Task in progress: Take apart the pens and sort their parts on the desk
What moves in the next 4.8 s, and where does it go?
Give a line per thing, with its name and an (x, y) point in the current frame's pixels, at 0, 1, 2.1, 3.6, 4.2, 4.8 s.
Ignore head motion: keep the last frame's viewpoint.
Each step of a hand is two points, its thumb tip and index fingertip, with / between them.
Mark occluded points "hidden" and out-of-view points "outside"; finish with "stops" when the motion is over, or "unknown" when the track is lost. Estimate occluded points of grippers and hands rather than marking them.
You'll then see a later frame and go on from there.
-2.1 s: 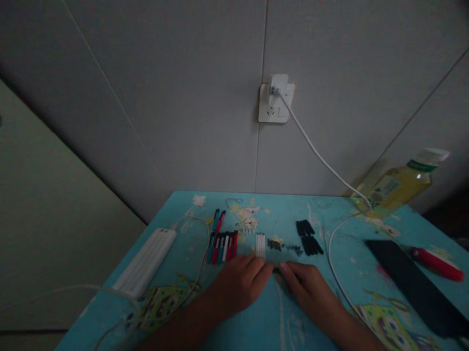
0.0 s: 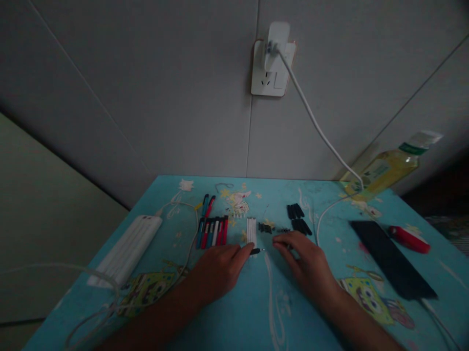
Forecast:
black pen grip section: (255, 252) (255, 254) (259, 261) (259, 258) (261, 256) (258, 261)
left hand: (241, 259)/(253, 246) (242, 260)/(253, 250) (253, 269)/(251, 261) (250, 265)/(253, 255) (248, 261)/(251, 254) (252, 266)/(249, 264)
right hand: (279, 246)/(273, 243) (291, 238)/(281, 231) (260, 265)/(261, 268) (264, 261)/(260, 261) (265, 262)/(260, 256) (261, 264)/(255, 268)

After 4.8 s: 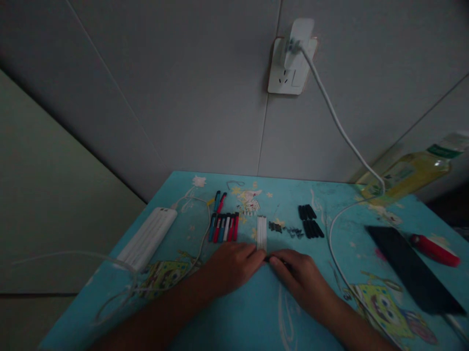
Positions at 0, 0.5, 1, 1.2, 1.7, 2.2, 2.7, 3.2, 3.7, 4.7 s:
black pen grip section: (268, 258) (273, 250) (273, 253) (273, 254) (273, 257) (274, 258) (282, 248) (308, 226) (328, 217) (322, 216)
white pen refill: hidden hidden hidden hidden hidden hidden (265, 249) (264, 237) (266, 242) (269, 245)
left hand: (262, 263)/(259, 261) (254, 255)/(257, 254) (257, 257)/(256, 256) (258, 258)/(255, 257) (258, 260)/(255, 260) (257, 260)/(256, 258) (255, 254)/(256, 252) (250, 245)/(249, 247) (253, 248)/(250, 251) (251, 252)/(251, 254)
right hand: (272, 261)/(266, 266) (278, 255)/(269, 248) (277, 256)/(274, 251) (277, 258)/(273, 253) (275, 260)/(271, 257) (273, 261)/(270, 256) (281, 253)/(276, 248) (307, 230)/(302, 224) (325, 219)/(323, 208) (325, 219)/(320, 212)

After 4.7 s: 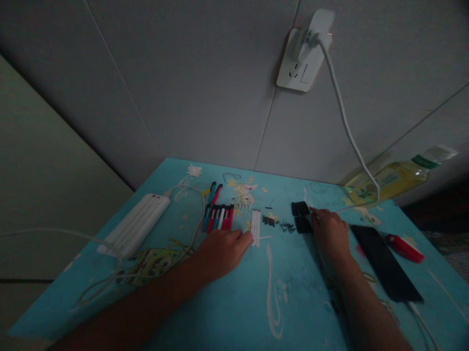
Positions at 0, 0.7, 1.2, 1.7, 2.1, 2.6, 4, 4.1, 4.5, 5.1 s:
white pen refill: (262, 238) (264, 241) (264, 244) stops
small dark pen spring: (268, 208) (269, 206) (259, 213) hidden hidden hidden hidden hidden hidden hidden
right hand: (316, 216)/(311, 210) (271, 205)/(270, 207) (262, 215)/(261, 220) (265, 214)/(260, 214) (260, 218)/(259, 215) (262, 219)/(261, 216) (268, 224)/(268, 220) (268, 224)/(268, 220) (264, 224)/(263, 216) (272, 219)/(270, 213)

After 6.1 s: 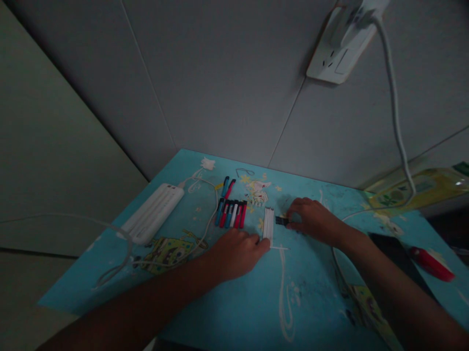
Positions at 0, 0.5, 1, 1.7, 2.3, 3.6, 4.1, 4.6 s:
white pen refill: (278, 248) (278, 247) (279, 247) (279, 249) (278, 246) (293, 217) (295, 242) (278, 239)
left hand: (258, 249)/(261, 248) (258, 249)/(261, 248) (258, 249)/(261, 249) (258, 249)/(261, 249) (257, 247)/(260, 247) (266, 249)/(273, 237) (265, 250)/(273, 240) (266, 249)/(270, 242)
right hand: (290, 225)/(288, 219) (289, 225)/(288, 219) (286, 224)/(283, 218) (288, 225)/(287, 219) (290, 227)/(285, 222) (307, 231)/(299, 222) (305, 232)/(298, 229) (283, 228)/(275, 222)

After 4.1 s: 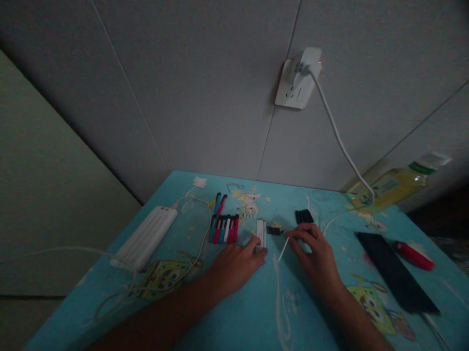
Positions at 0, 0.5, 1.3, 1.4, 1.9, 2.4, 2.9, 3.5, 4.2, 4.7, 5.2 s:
blue pen barrel with black end: hidden hidden hidden hidden hidden hidden hidden hidden (258, 248) (256, 246) (245, 229)
white pen refill: (284, 249) (269, 248) (266, 237) stops
left hand: (259, 261)/(266, 250) (260, 260)/(264, 253) (256, 257)/(261, 248) (256, 255)/(261, 247) (257, 255)/(261, 249) (257, 256)/(261, 247) (258, 256)/(264, 246) (261, 264)/(271, 236) (258, 240)/(255, 225) (255, 238)/(253, 228) (246, 234)/(247, 223)
right hand: (293, 239)/(287, 236) (274, 237)/(267, 232) (271, 258)/(263, 252) (270, 259)/(262, 251) (270, 258)/(261, 250) (269, 259)/(262, 253) (270, 259)/(262, 253) (263, 270)/(259, 261) (264, 265)/(265, 270) (263, 264)/(261, 265) (245, 286)/(243, 283)

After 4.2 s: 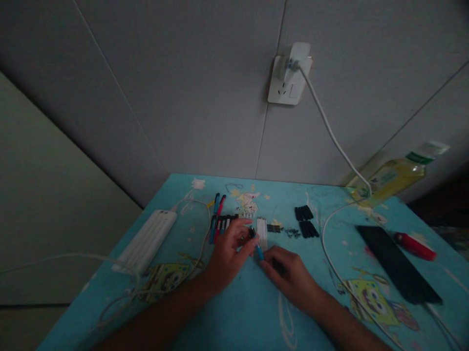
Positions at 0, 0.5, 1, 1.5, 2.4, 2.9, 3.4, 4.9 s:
blue pen barrel with black end: (257, 247) (256, 245) (243, 229) (250, 242) (264, 271) (265, 253) (262, 240) (232, 204)
left hand: (256, 239)/(253, 224) (253, 237)/(251, 228) (245, 233)/(246, 223) (258, 267)/(269, 258) (267, 278)/(278, 271) (266, 259)/(269, 243) (259, 250)/(266, 237) (226, 206)/(229, 201)
right hand: (264, 263)/(266, 269) (263, 262)/(261, 264) (246, 285)/(244, 282) (255, 275)/(248, 275) (259, 207)/(256, 207) (267, 213)/(261, 208) (274, 228)/(270, 226) (276, 258)/(265, 254)

